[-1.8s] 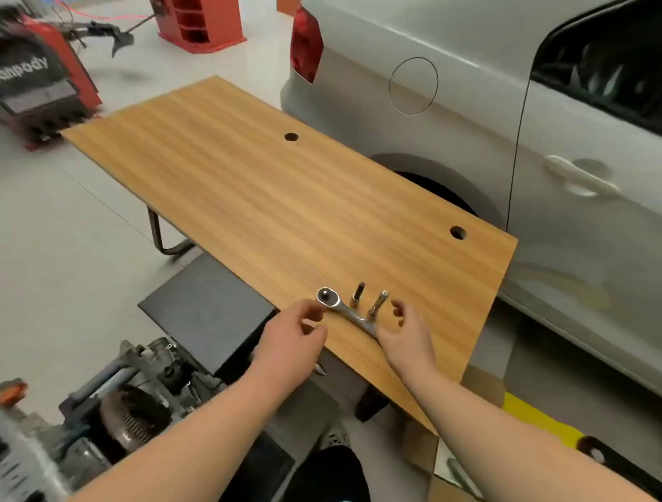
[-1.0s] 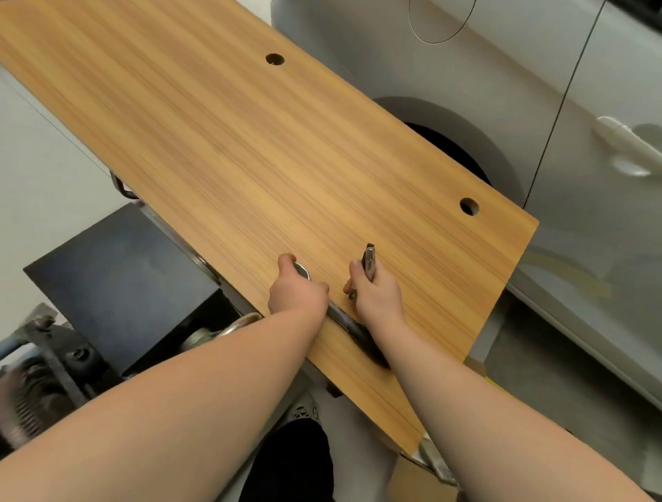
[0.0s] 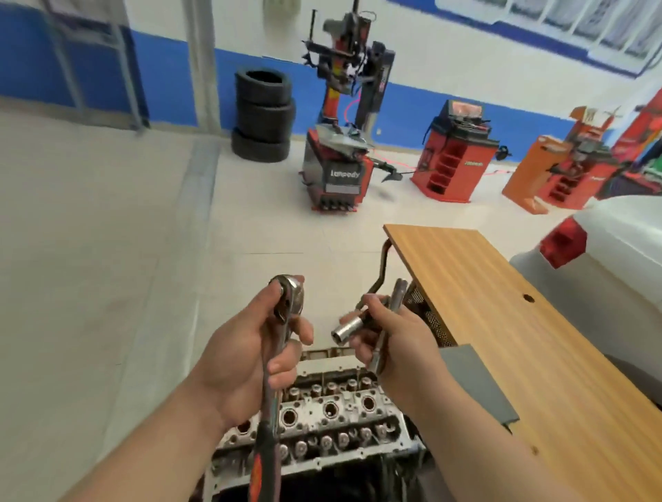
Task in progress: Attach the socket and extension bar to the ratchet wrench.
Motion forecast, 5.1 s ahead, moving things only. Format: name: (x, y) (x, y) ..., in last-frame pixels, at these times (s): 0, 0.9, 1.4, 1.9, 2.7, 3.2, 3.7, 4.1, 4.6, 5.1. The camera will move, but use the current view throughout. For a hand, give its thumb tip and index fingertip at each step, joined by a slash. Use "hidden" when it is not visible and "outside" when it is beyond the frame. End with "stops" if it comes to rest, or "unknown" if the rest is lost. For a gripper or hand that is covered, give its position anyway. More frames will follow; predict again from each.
ratchet wrench with red and black handle: (272, 393) (102, 411) (255, 401) (307, 391) (307, 403) (271, 396) (240, 408) (226, 390) (199, 372) (248, 359)
chrome extension bar: (388, 323) (269, 327) (372, 292) (378, 278) (383, 281) (366, 272) (335, 286) (326, 275) (296, 261) (323, 263)
chrome socket with black bit: (354, 326) (225, 304) (297, 305) (333, 298) hidden hidden (310, 311) (349, 299) (403, 273) (416, 268)
left hand: (286, 286)/(312, 291) (151, 341)/(149, 325) (273, 281)/(294, 320) (297, 268)/(331, 299) (325, 284)/(356, 297) (289, 257)/(344, 301) (266, 259)/(304, 314) (253, 228)/(307, 280) (226, 211)/(259, 269) (265, 229)/(302, 269)
right hand: (365, 301)/(359, 308) (249, 279)/(238, 299) (378, 254)/(369, 265) (385, 260)/(374, 265) (392, 258)/(379, 274) (381, 248)/(371, 268) (316, 283)/(303, 268) (338, 300)/(320, 294) (385, 278)/(375, 267) (393, 281)/(395, 264)

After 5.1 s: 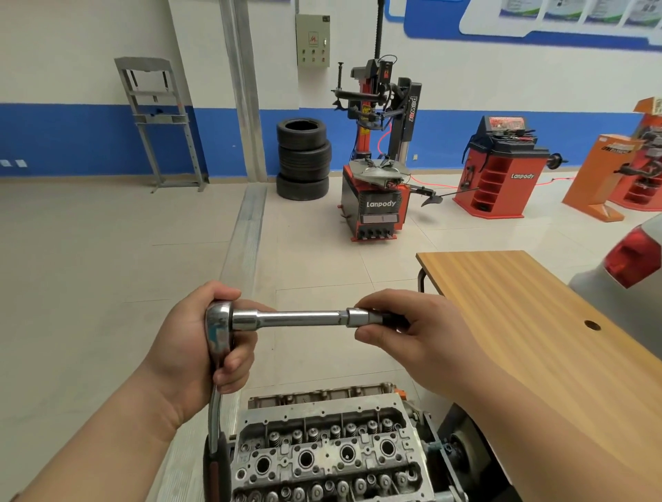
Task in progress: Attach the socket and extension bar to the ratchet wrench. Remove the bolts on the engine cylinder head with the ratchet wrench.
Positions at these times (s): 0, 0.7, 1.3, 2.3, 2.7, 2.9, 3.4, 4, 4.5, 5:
ratchet wrench with red and black handle: (215, 409) (295, 402) (349, 411) (380, 459) (351, 449) (334, 452) (330, 463) (315, 473) (312, 480) (329, 483)
chrome extension bar: (292, 318) (362, 340) (397, 349) (420, 429) (404, 442) (400, 444) (391, 450) (380, 456) (377, 460) (386, 461)
chrome socket with black bit: (376, 318) (417, 351) (444, 358) hidden hidden hidden hidden hidden hidden hidden
left hand: (237, 294)/(271, 325) (327, 309)/(349, 339) (362, 323)/(385, 348) (439, 387)/(436, 409) (420, 399)/(413, 424) (406, 405)/(395, 428) (400, 410)/(394, 434) (377, 449)/(392, 436) (375, 455)/(395, 440) (386, 438)/(400, 435)
right hand: (357, 331)/(359, 315) (404, 357)/(397, 348) (431, 360)/(419, 351) (408, 447)/(420, 450) (388, 461)/(404, 469) (374, 459)/(386, 468) (370, 461)/(379, 469) (368, 464)/(377, 475) (365, 461)/(373, 476) (392, 467)/(398, 451)

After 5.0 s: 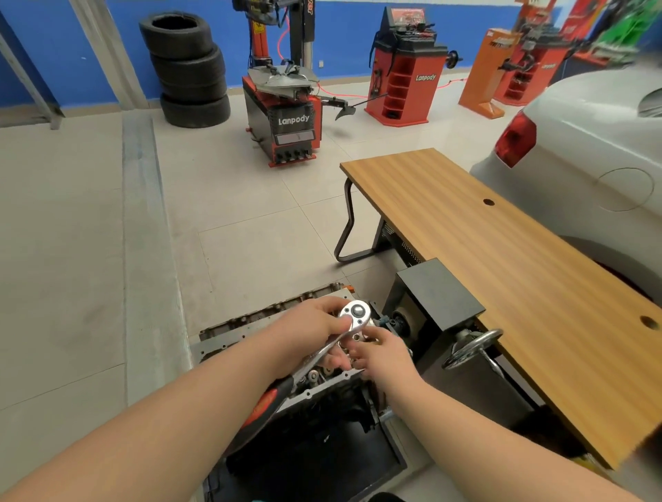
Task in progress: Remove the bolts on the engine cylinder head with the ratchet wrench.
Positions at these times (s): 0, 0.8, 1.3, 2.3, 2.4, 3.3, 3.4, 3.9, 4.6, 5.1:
ratchet wrench with red and black handle: (303, 370) (296, 375) (301, 379) (383, 270) (364, 261) (409, 286) (427, 317) (404, 270) (398, 275) (435, 320)
left hand: (348, 317)/(359, 311) (282, 312)/(289, 313) (280, 312)/(286, 313) (366, 331)/(366, 331) (365, 323)/(363, 331) (346, 333)/(351, 324) (347, 329)/(355, 317) (350, 331)/(354, 321) (354, 327)/(363, 317) (346, 334)/(357, 320)
right hand: (355, 342)/(357, 329) (313, 334)/(345, 308) (320, 332)/(341, 310) (368, 300)/(328, 300) (358, 292)/(319, 298) (362, 306)/(361, 302) (369, 320)/(375, 313) (373, 289)/(367, 293) (364, 317)/(357, 307) (343, 300)/(337, 310)

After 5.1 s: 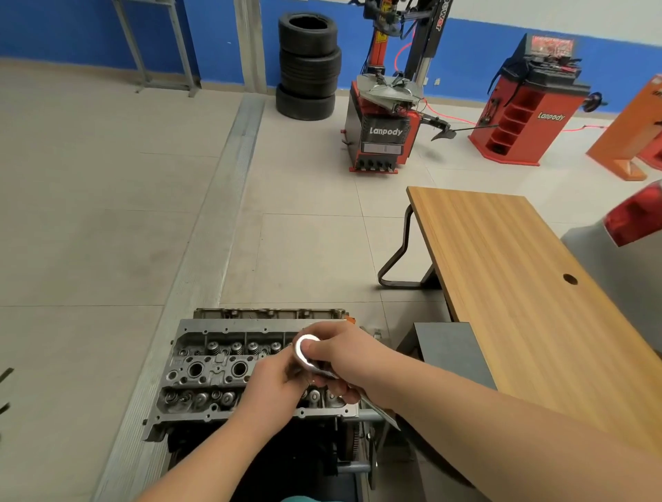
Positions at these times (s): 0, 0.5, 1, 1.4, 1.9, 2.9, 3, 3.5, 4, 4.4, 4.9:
ratchet wrench with red and black handle: (381, 410) (441, 352) (485, 390) (545, 412) (546, 425) (504, 393) stops
chrome extension bar: hidden (299, 354) (302, 357) (304, 362) (297, 361) (294, 364) (292, 366) (291, 364) (297, 365) (296, 368) (301, 352)
left hand: (306, 373)/(321, 363) (314, 363)/(320, 356) (322, 359)/(322, 352) (317, 363)/(323, 355) (310, 363)/(318, 353) (304, 374)/(306, 375) (302, 373)/(300, 383) (308, 373)/(313, 368) (300, 374)/(312, 370) (310, 376)/(316, 362) (49, 440)/outside
right hand: (303, 338)/(291, 347) (395, 323)/(361, 283) (471, 371)/(438, 334) (518, 375)/(506, 345) (516, 381)/(507, 360) (294, 355)/(297, 349) (297, 363)/(292, 354) (310, 362)/(300, 351) (303, 353)/(309, 348) (302, 361)/(300, 358) (283, 353)/(302, 346)

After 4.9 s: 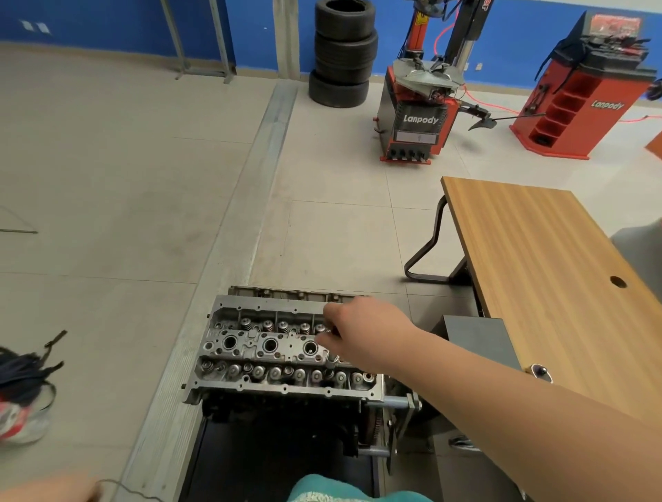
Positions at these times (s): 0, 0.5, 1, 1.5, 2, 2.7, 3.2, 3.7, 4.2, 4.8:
left hand: (105, 391)/(47, 389) (339, 346)/(338, 355) (343, 354)/(351, 348) (342, 354)/(342, 357) (344, 354)/(348, 356) (337, 356)/(340, 361) (340, 357)/(333, 357) (347, 358)/(345, 354) (342, 358)/(342, 347) (336, 350)/(335, 356)
right hand: (316, 330)/(335, 325) (345, 341)/(325, 336) (359, 338)/(337, 333) (348, 341)/(333, 333) (356, 338)/(336, 332) (321, 341)/(334, 328) (323, 344)/(326, 328) (327, 337)/(343, 332) (337, 335)/(335, 331) (335, 347)/(320, 341)

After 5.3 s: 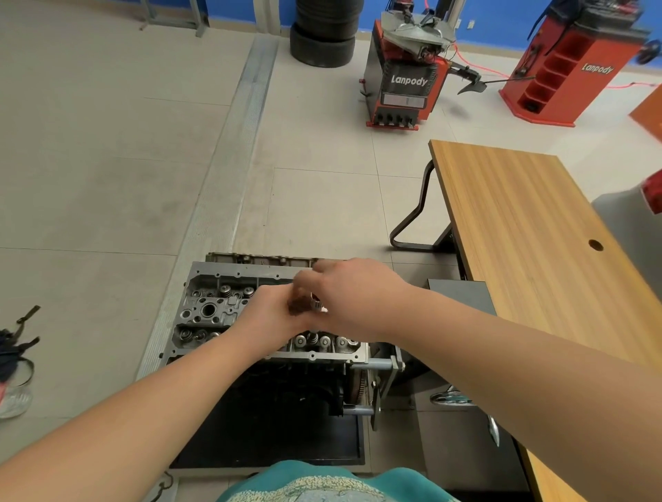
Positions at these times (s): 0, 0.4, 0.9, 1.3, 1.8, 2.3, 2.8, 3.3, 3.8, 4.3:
left hand: (314, 317)/(309, 320) (323, 319)/(318, 316) (327, 321)/(326, 306) (330, 325)/(325, 315) (324, 319)/(326, 316) (318, 320)/(311, 327) (322, 326)/(321, 326) (324, 329)/(326, 322) (302, 327)/(313, 312) (253, 347)/(260, 338)
right hand: (301, 310)/(305, 295) (303, 305)/(313, 294) (323, 295)/(325, 291) (330, 298)/(320, 293) (333, 302)/(310, 300) (303, 314)/(291, 302) (300, 303)/(315, 291) (307, 297)/(324, 292) (322, 298)/(310, 288) (303, 276)/(294, 273)

